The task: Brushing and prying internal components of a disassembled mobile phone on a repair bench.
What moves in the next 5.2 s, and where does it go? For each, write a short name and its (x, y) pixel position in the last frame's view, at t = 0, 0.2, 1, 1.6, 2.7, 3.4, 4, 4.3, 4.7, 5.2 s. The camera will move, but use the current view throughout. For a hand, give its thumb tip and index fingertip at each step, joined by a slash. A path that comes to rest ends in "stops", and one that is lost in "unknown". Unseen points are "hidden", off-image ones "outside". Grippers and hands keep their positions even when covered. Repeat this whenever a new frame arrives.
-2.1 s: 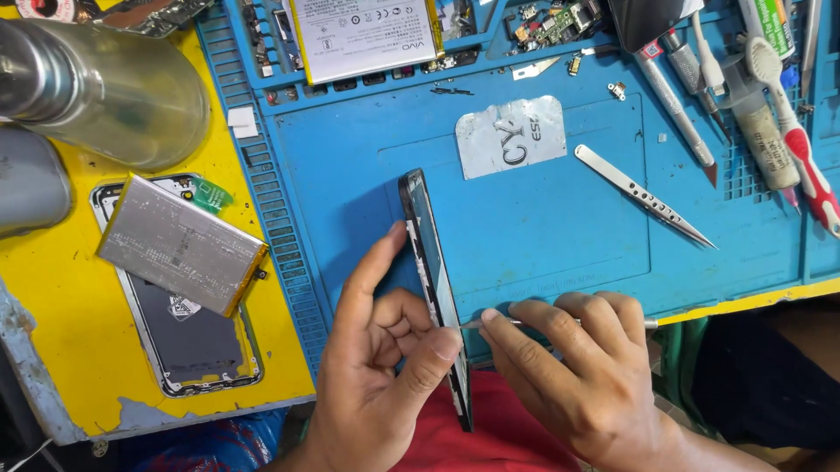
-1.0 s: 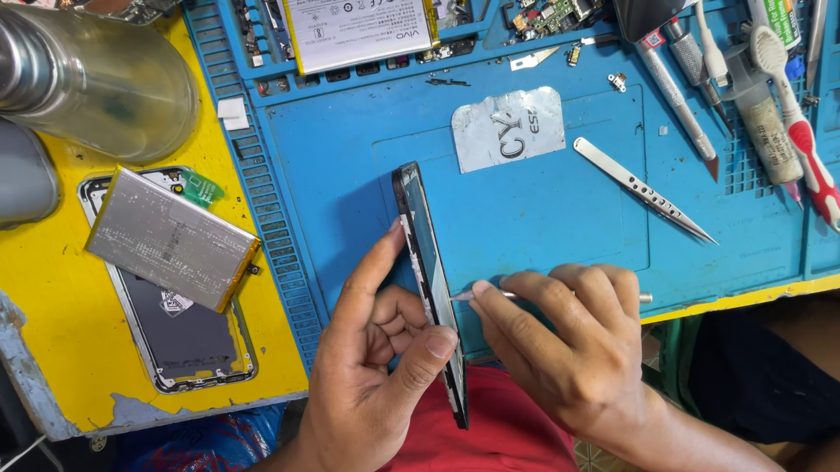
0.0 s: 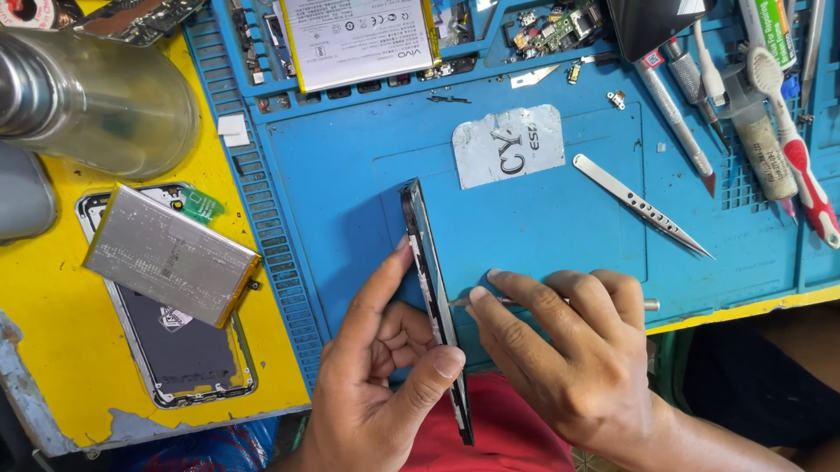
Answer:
slim silver craft knife: (554, 303) (552, 303) (553, 296) (550, 321) (552, 285) (524, 216) (527, 231) (537, 249) (552, 304) (530, 227)
right hand: (473, 305)/(476, 299) (473, 306)/(478, 300) (477, 301)/(475, 296) (485, 327)/(474, 301) (485, 309)/(473, 286) (462, 224)/(464, 208) (462, 238)/(462, 217) (470, 257)/(466, 235) (477, 309)/(477, 290) (466, 234)/(464, 213)

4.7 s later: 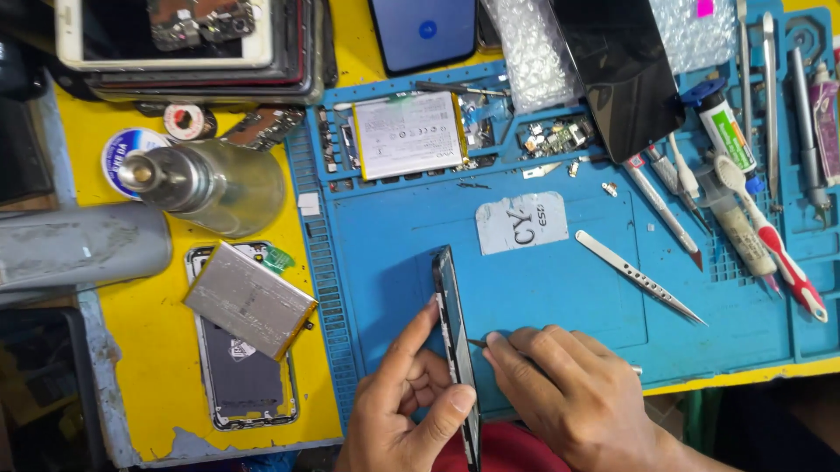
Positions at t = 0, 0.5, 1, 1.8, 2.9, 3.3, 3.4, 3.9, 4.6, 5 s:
slim silver craft knife: (554, 357) (535, 291) (535, 289) (539, 302) (549, 354) (551, 370) (548, 357) (559, 403) (559, 365) (558, 360)
right hand: (491, 357)/(492, 341) (483, 294)/(482, 277) (479, 294)/(475, 272) (484, 306)/(480, 290) (491, 353)/(491, 336) (495, 372)/(492, 351) (494, 365)/(491, 346) (507, 411)/(498, 385) (493, 362)/(496, 345) (490, 354)/(496, 338)

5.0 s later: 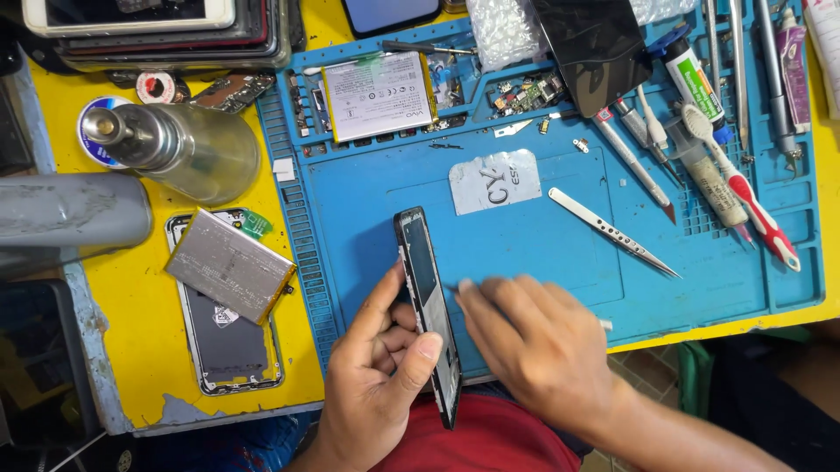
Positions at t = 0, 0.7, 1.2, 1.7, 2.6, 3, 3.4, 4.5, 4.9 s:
phone midframe with black rim: (429, 315) (497, 373) (493, 322) (486, 312) stops
slim silver craft knife: (526, 305) (540, 349) (549, 380) (546, 371) (547, 371) (547, 365) (551, 370) (545, 357) (543, 354)
left hand: (432, 344)/(399, 268) (472, 319)/(487, 346) (479, 359)/(503, 319) (464, 384)/(465, 317) (470, 384)/(466, 319) (471, 382)/(465, 318) (470, 385)/(466, 317) (471, 380)/(467, 317) (472, 379)/(466, 316)
right hand: (461, 304)/(466, 287) (620, 397)/(610, 385) (502, 392)/(494, 376) (496, 393)/(491, 374) (495, 381)/(488, 369) (495, 380)/(488, 366) (500, 384)/(494, 371) (490, 375)/(487, 357) (485, 369)/(482, 350)

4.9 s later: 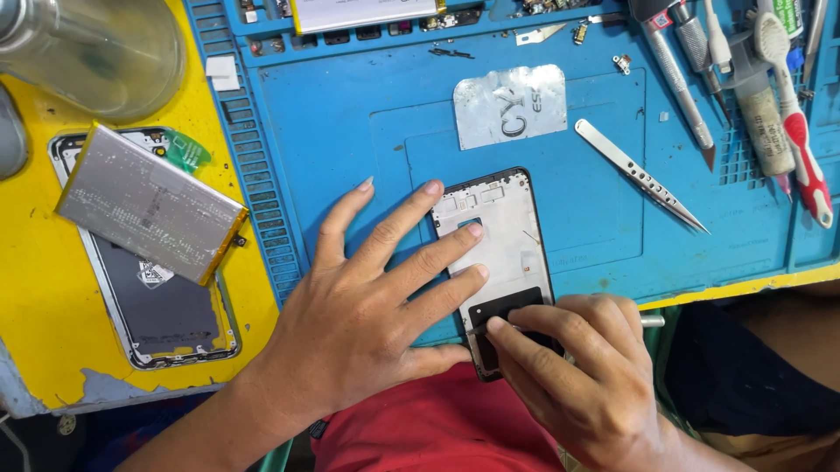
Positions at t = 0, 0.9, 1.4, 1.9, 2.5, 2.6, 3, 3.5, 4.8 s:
phone midframe with black rim: (496, 273) (499, 272) (497, 262) (479, 269) (509, 283) (518, 307) (557, 330) (421, 281) (413, 269)
slim silver craft knife: (567, 324) (562, 303) (555, 272) (549, 219) (680, 232) (717, 272) (655, 288) (564, 311) (536, 263)
left hand: (476, 349)/(475, 278) (469, 328)/(478, 248) (456, 321)/(487, 208) (461, 315)/(486, 168) (478, 314)/(538, 211) (509, 301)/(568, 269) (489, 329)/(523, 311) (443, 262)/(359, 143) (428, 268)/(366, 161)
right hand: (495, 340)/(494, 318) (492, 317)/(487, 295) (481, 289)/(476, 266) (470, 247)/(466, 227) (614, 237)/(590, 203) (658, 264)/(626, 210) (653, 320)/(642, 285) (486, 322)/(488, 306) (455, 269)/(456, 257)

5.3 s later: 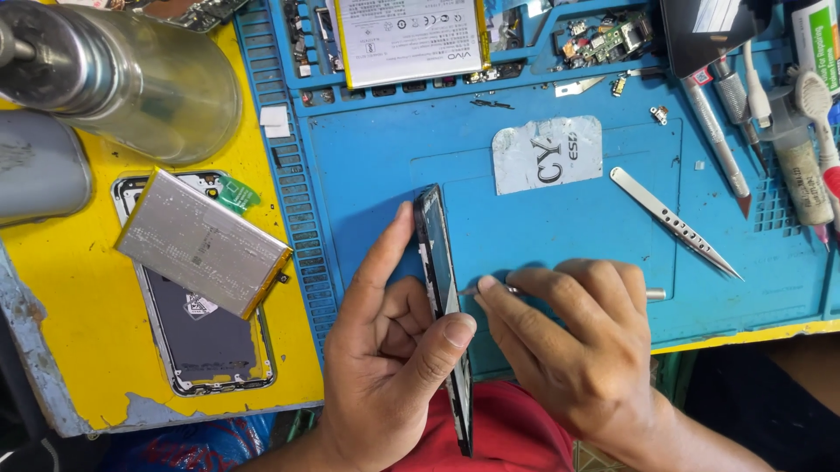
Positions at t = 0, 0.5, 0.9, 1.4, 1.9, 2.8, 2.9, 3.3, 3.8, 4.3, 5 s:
phone midframe with black rim: (444, 312) (444, 315) (447, 317) (478, 330) (477, 330) (476, 326) stops
slim silver craft knife: (563, 292) (557, 256) (566, 260) (582, 262) (581, 239) (579, 223) (578, 226) (576, 231) (577, 232) (576, 243) (581, 257)
left hand: (463, 322)/(403, 213) (460, 322)/(398, 215) (457, 326)/(403, 222) (486, 341)/(437, 236) (490, 342)/(440, 236) stops
right hand: (480, 289)/(481, 279) (482, 258)/(479, 244) (492, 266)/(491, 251) (519, 266)/(519, 249) (518, 241)/(514, 222) (505, 215)/(515, 208) (504, 219)/(512, 209) (515, 218)/(519, 209) (508, 215)/(514, 203) (508, 230)/(512, 215) (508, 239)/(516, 225)

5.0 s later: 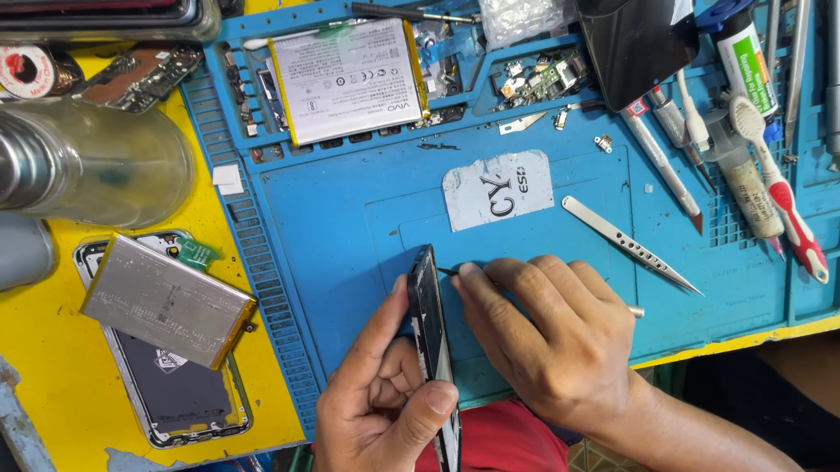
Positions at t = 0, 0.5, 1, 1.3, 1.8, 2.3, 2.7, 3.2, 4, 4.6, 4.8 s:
phone midframe with black rim: (434, 366) (434, 367) (434, 369) (419, 375) (402, 382) (347, 466) (406, 421) (441, 439) (429, 434) (433, 427) (433, 425)
slim silver craft knife: (539, 291) (537, 309) (545, 351) (598, 334) (633, 230) stops
red and white toothbrush: (778, 190) (778, 190) (778, 190) (778, 190) (762, 172) (597, 360) (526, 444) outside outside outside outside
left hand: (448, 384)/(400, 283) (448, 384)/(397, 282) (445, 387)/(393, 283) (407, 387)/(369, 293) (399, 415)/(403, 321) outside/(401, 393) (368, 435)/(444, 367) (435, 454)/(467, 403) (422, 448)/(453, 391) stops
right hand: (459, 289)/(464, 274) (460, 301)/(466, 287) (467, 353)/(474, 340) (543, 343)/(540, 323) (766, 221)/(790, 182) (606, 406)/(594, 389) (552, 460)/(520, 448) outside outside/(503, 456) outside/(500, 464) outside/(510, 457)

